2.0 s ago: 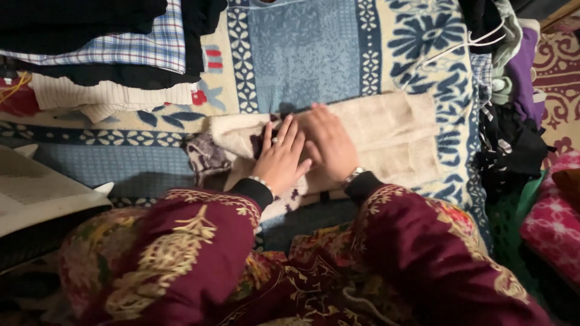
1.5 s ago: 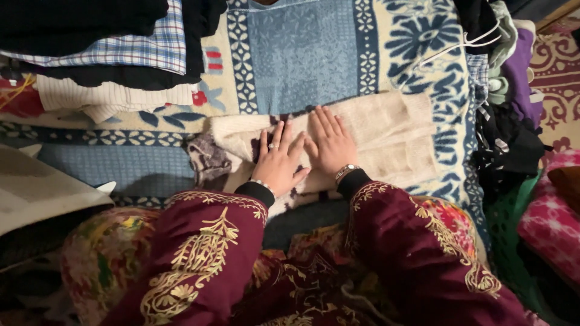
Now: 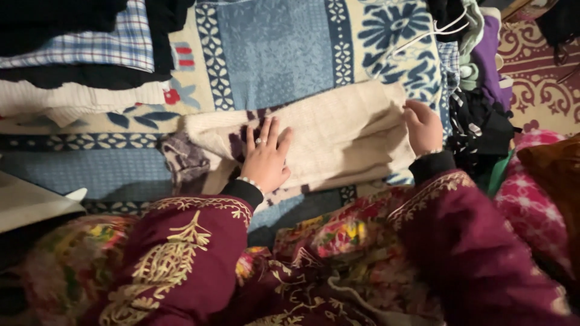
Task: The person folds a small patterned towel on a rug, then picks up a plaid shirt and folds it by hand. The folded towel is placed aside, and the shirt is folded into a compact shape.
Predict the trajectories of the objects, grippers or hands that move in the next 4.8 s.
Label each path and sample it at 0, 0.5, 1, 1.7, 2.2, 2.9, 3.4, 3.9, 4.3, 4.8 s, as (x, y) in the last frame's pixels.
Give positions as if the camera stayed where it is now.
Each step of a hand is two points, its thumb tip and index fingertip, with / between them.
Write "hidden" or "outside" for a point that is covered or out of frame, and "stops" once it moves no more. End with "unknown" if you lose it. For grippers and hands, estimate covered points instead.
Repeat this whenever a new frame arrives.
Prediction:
left hand: (285, 168)/(290, 131) (283, 158)/(297, 134) (292, 162)/(301, 139) (291, 150)/(278, 118) (268, 137)/(256, 112) (268, 138)/(255, 112) (267, 138)/(254, 112) (228, 140)/(224, 115) (178, 152)/(174, 125) (175, 130)/(174, 127)
right hand: (407, 110)/(406, 101) (376, 104)/(382, 100) (389, 112)/(397, 112) (318, 121)/(327, 93) (338, 108)/(355, 83) (367, 95)/(385, 70) (348, 105)/(363, 81) (328, 119)/(337, 93) (247, 175)/(247, 143) (246, 178)/(233, 153)

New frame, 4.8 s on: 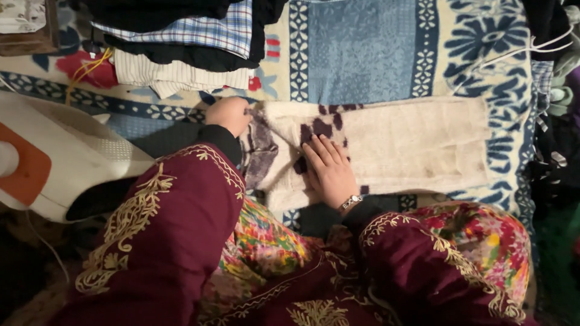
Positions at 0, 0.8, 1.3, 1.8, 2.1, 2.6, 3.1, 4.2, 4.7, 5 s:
left hand: (249, 116)/(247, 112) (266, 129)/(274, 123) (269, 134)/(272, 126) (266, 130)/(271, 125) (266, 127)/(270, 124) (266, 127)/(269, 125) (281, 128)/(281, 122) (270, 127)/(270, 129) (283, 160)/(279, 161) (280, 179)/(282, 171)
right hand: (309, 170)/(303, 144) (311, 171)/(303, 147) (320, 167)/(305, 145) (324, 165)/(305, 144) (324, 165)/(306, 144) (324, 159)/(308, 146) (325, 162)/(316, 149) (328, 167)/(325, 156) (314, 175)/(310, 164) (298, 182)/(285, 174)

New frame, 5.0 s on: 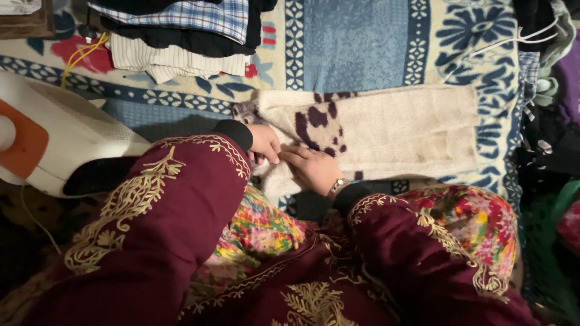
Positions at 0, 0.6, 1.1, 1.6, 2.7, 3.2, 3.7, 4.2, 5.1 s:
left hand: (276, 162)/(278, 156) (273, 154)/(276, 152) (274, 152)/(278, 152) (271, 118)/(275, 121) (242, 108)/(238, 104) (252, 96)/(231, 99) (249, 103)/(246, 99) (241, 99)/(239, 96) (253, 108)/(244, 116)
right hand: (294, 163)/(281, 155) (295, 148)/(291, 142) (285, 152)/(284, 145) (283, 163)/(279, 153) (282, 172)/(274, 157) (281, 167)/(275, 153) (270, 166)/(266, 148) (256, 163)/(253, 142) (258, 166)/(256, 145)

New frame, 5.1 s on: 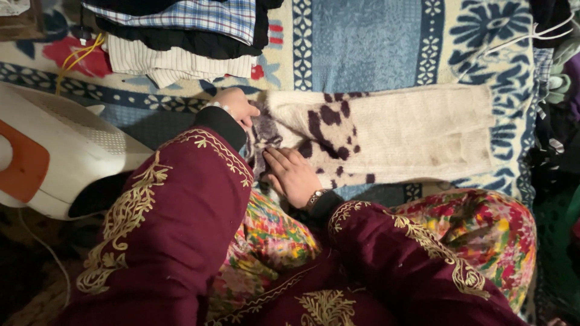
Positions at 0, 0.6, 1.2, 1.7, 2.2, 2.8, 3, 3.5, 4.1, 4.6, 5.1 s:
cream knit cloth with dark purple spots: (369, 136) (368, 136) (369, 136) (369, 135) (368, 136) (366, 136) (366, 137) (365, 137) (366, 136) (366, 136) (359, 128)
left hand: (260, 113)/(250, 121) (265, 125)/(259, 125) (260, 132)/(256, 135) (240, 131)/(237, 127) (248, 113)/(251, 103) (253, 107)/(247, 104) (250, 107)/(250, 100) (251, 89)/(258, 87) (317, 130)/(324, 128) (339, 157)/(347, 140) (356, 164)/(367, 134)
right hand: (267, 175)/(264, 153) (267, 176)/(263, 153) (268, 176)/(266, 152) (265, 182)/(260, 167) (269, 181)/(258, 163) (262, 171)/(259, 145) (266, 158)/(265, 133) (266, 162)/(262, 138) (403, 149)/(403, 121) (452, 133)/(456, 115) (476, 119)/(479, 116)

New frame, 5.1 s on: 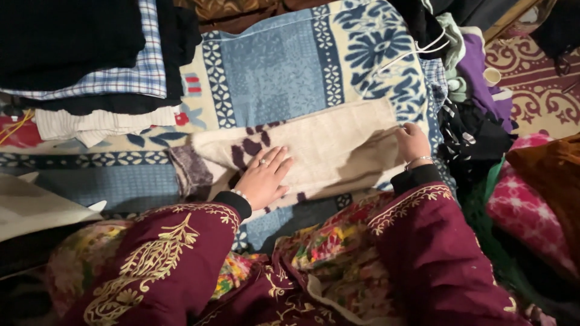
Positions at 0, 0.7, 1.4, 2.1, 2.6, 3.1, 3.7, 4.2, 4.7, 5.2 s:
cream knit cloth with dark purple spots: (294, 156) (290, 157) (292, 157) (273, 164) (257, 163) (234, 174) (243, 173) (280, 160) (272, 166) (275, 162)
left hand: (287, 190)/(292, 161) (297, 193)/(301, 161) (299, 192)/(300, 161) (309, 146)/(292, 138) (261, 139)/(242, 128) (207, 170)/(196, 164) (214, 166)/(206, 162) (257, 152)/(247, 147) (244, 167)/(232, 164) (265, 166)/(260, 133)
right hand: (396, 130)/(401, 127) (375, 126)/(386, 136) (357, 123)/(363, 116) (277, 178)/(289, 143) (286, 169)/(281, 146) (271, 169)/(276, 141) (270, 167)/(283, 151) (316, 145)/(329, 128) (287, 156)/(292, 129) (267, 171)/(266, 142)

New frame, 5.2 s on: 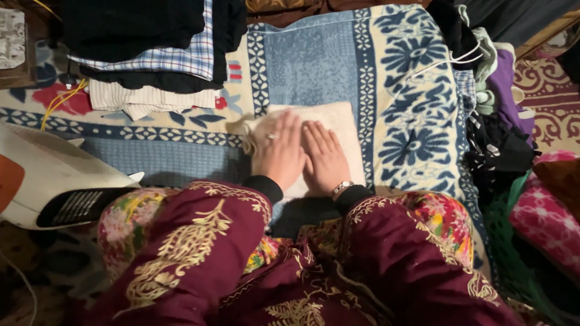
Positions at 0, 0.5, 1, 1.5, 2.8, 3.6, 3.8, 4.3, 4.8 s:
left hand: (299, 149)/(298, 117) (306, 149)/(304, 125) (291, 140)/(283, 115) (315, 145)/(317, 118) (274, 141)/(258, 127) (283, 175)/(276, 173) (271, 165)/(266, 163) (273, 160)/(257, 144) (266, 140)/(252, 137)
right hand: (300, 154)/(302, 127) (311, 145)/(312, 121) (354, 128)/(362, 119) (322, 133)/(329, 109) (352, 156)/(356, 135) (313, 193)/(293, 161) (302, 196)/(291, 155) (297, 173)/(298, 144) (342, 126)/(358, 116)

